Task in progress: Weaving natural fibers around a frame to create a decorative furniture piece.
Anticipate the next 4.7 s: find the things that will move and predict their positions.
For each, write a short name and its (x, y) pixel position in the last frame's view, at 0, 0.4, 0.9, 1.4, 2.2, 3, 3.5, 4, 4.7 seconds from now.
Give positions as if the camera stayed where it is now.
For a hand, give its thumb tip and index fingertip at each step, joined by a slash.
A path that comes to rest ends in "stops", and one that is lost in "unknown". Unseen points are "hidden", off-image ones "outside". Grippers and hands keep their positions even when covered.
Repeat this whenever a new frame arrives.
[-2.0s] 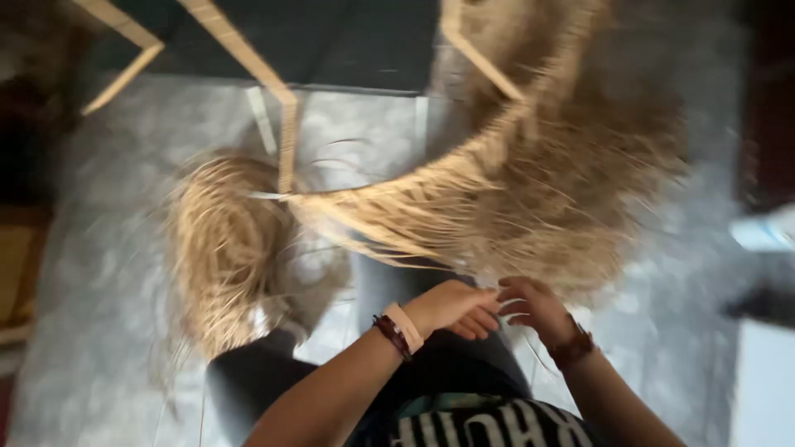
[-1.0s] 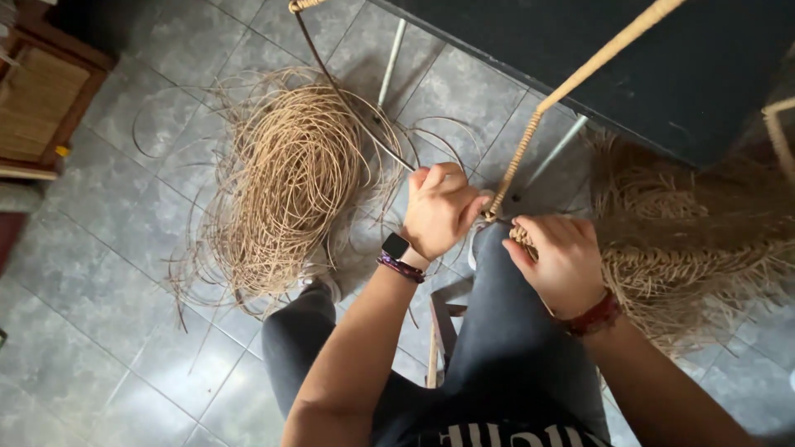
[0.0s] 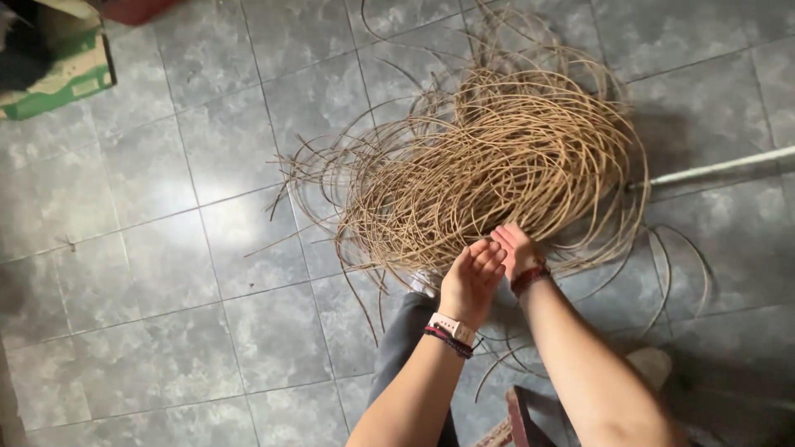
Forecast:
long tan fiber strand: hidden hidden (500, 222) (552, 365) outside outside outside outside outside
left hand: (469, 248)/(488, 244) (459, 256)/(469, 260) (466, 251)/(484, 264) (558, 394)/(573, 431) outside outside outside outside outside
right hand: (513, 222)/(501, 223) (505, 205)/(506, 211) (509, 208)/(504, 201) (605, 372)/(542, 363) outside outside outside outside outside

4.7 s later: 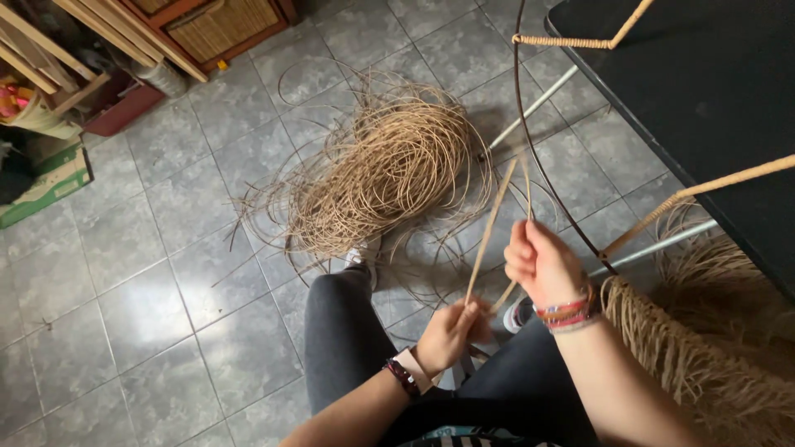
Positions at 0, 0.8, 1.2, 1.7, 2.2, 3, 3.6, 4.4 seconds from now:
long tan fiber strand: (497, 292) (504, 271) (513, 300) (514, 340) (550, 386) (521, 348) (466, 343) (561, 338)
left hand: (479, 299)/(492, 313) (509, 317)/(517, 290) (510, 269)/(529, 283) (605, 418)/(600, 394) (561, 433)/(585, 364) (521, 376)/(535, 312) (563, 371)/(562, 318) (545, 342)/(551, 339)
right hand: (524, 223)/(514, 237) (508, 275)/(494, 285) (524, 318)/(508, 327) (585, 382)/(580, 387) (594, 417)/(589, 407) (558, 358)/(553, 360) (568, 357)/(570, 361) (622, 364)/(596, 343)

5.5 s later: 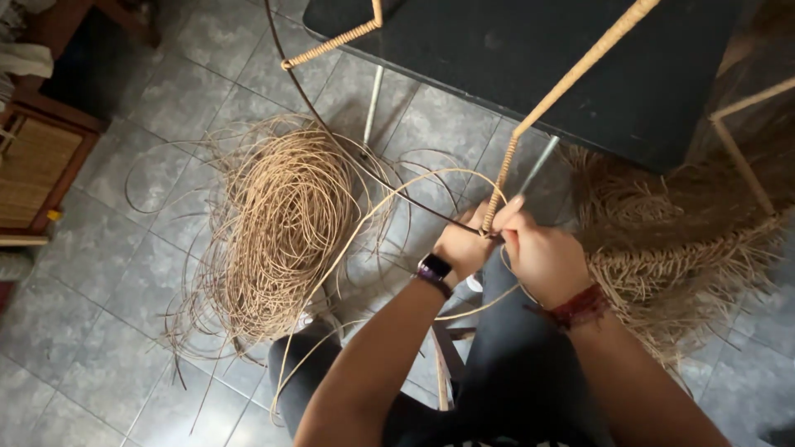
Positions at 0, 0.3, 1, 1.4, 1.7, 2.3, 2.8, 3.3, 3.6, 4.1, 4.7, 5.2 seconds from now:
long tan fiber strand: (404, 189) (401, 249) (476, 215) (475, 254) (459, 204) (486, 258) (483, 271) (483, 284) (482, 288) (476, 295) (485, 318) (503, 290)
left hand: (504, 225)/(510, 207) (491, 227)/(491, 232) (513, 238)/(500, 238) (512, 256)/(503, 244) (493, 325)/(481, 319) (473, 300)/(465, 305) (464, 324)/(453, 323) (451, 318)/(441, 307) (465, 310)/(459, 320) (452, 312)/(446, 311) (512, 291)/(499, 276) (517, 222)/(507, 222)
right hand: (506, 225)/(519, 233) (491, 267)/(514, 230) (509, 274)/(514, 272) (499, 281)/(495, 276) (506, 278)/(496, 280) (500, 282)/(492, 279) (502, 281)/(491, 276) (501, 279)/(490, 275) (501, 278)/(491, 274) (502, 281)/(488, 278) (513, 279)/(501, 275) (512, 276)/(509, 271)

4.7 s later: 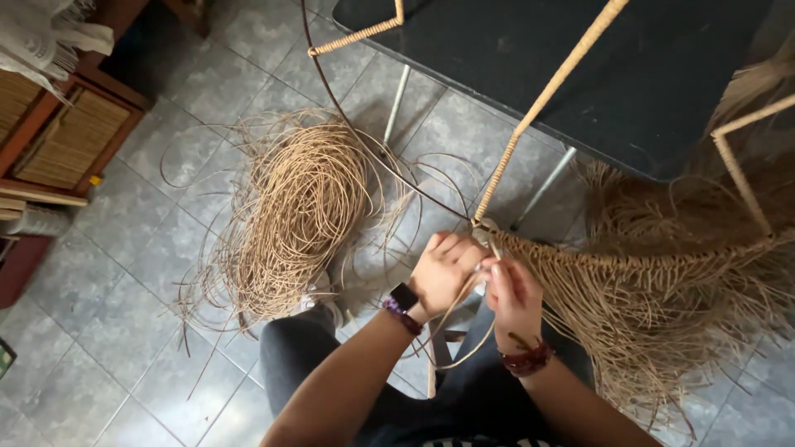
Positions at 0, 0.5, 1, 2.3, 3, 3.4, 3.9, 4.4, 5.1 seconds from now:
round wire frame with fiber fringe: (579, 258) (589, 256) (588, 256) (587, 259) (585, 262) (590, 267) (595, 264) (562, 229) (562, 229)
long tan fiber strand: (462, 296) (480, 278) (484, 283) (474, 256) (480, 259) (487, 251) (503, 267) (476, 233) (476, 233)
left hand: (491, 274)/(483, 260) (503, 210)/(496, 210) (496, 183)/(491, 184) (463, 277)/(478, 276) (476, 230)/(491, 260) (481, 250)/(492, 265) (504, 289)/(501, 296) (336, 256)/(342, 252) (247, 257)/(255, 246)
right hand: (496, 266)/(486, 262) (497, 265)/(496, 261) (489, 293)/(489, 293) (491, 234)/(494, 229) (493, 245)/(494, 228) (488, 242)/(489, 224) (484, 233)/(492, 223) (353, 274)/(335, 258) (291, 248)/(298, 251)

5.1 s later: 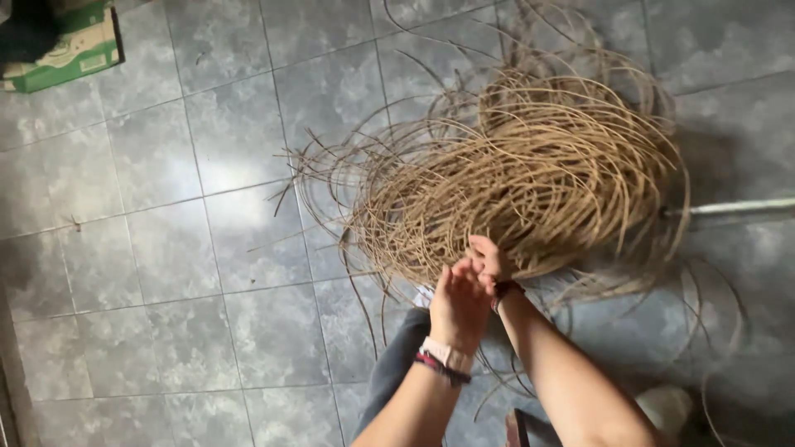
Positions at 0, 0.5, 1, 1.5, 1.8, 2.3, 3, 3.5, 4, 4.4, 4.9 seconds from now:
long tan fiber strand: (482, 242) (524, 251) (568, 424) outside outside outside outside outside outside outside outside
left hand: (448, 259)/(470, 257) (498, 289)/(522, 301) (566, 420)/outside outside outside outside outside outside outside outside outside
right hand: (470, 236)/(474, 246) (523, 264)/(520, 263) outside outside outside outside outside outside outside outside outside

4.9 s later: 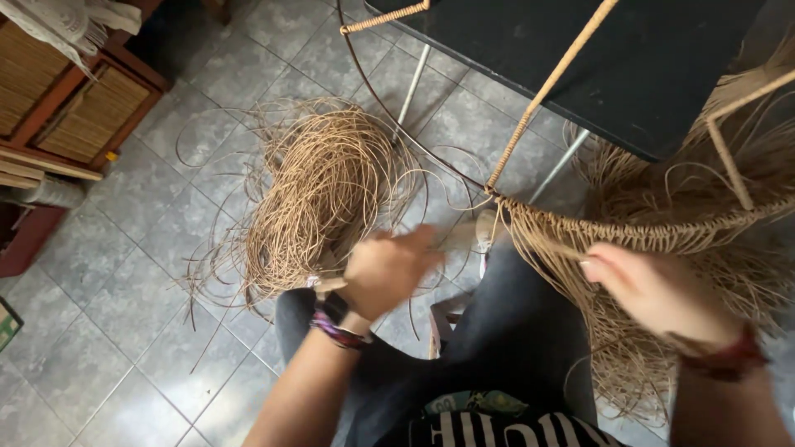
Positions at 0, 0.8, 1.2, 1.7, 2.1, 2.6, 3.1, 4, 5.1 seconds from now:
round wire frame with fiber fringe: (590, 228) (590, 228) (590, 228) (590, 228) (590, 228) (590, 228) (598, 245) (583, 238) (587, 223)
long tan fiber strand: (503, 233) (498, 248) (505, 262) (483, 235) (443, 200) (461, 135) (461, 126) (458, 91) (472, 185)
left hand: (446, 260)/(429, 240) (459, 256)/(456, 253) (498, 267)/(485, 270) (487, 241)/(483, 221) (495, 240)/(506, 219) (475, 213)/(483, 198) (507, 203)/(507, 197) (485, 204)/(478, 205) (492, 233)/(491, 220)
right hand: (585, 275)/(586, 288) (573, 260)/(554, 246) (548, 269)/(522, 251) (521, 246)/(517, 244) (524, 202)/(519, 201) (559, 180)/(549, 177) (545, 181)/(544, 176) (489, 208)/(504, 179) (505, 229)/(498, 222)

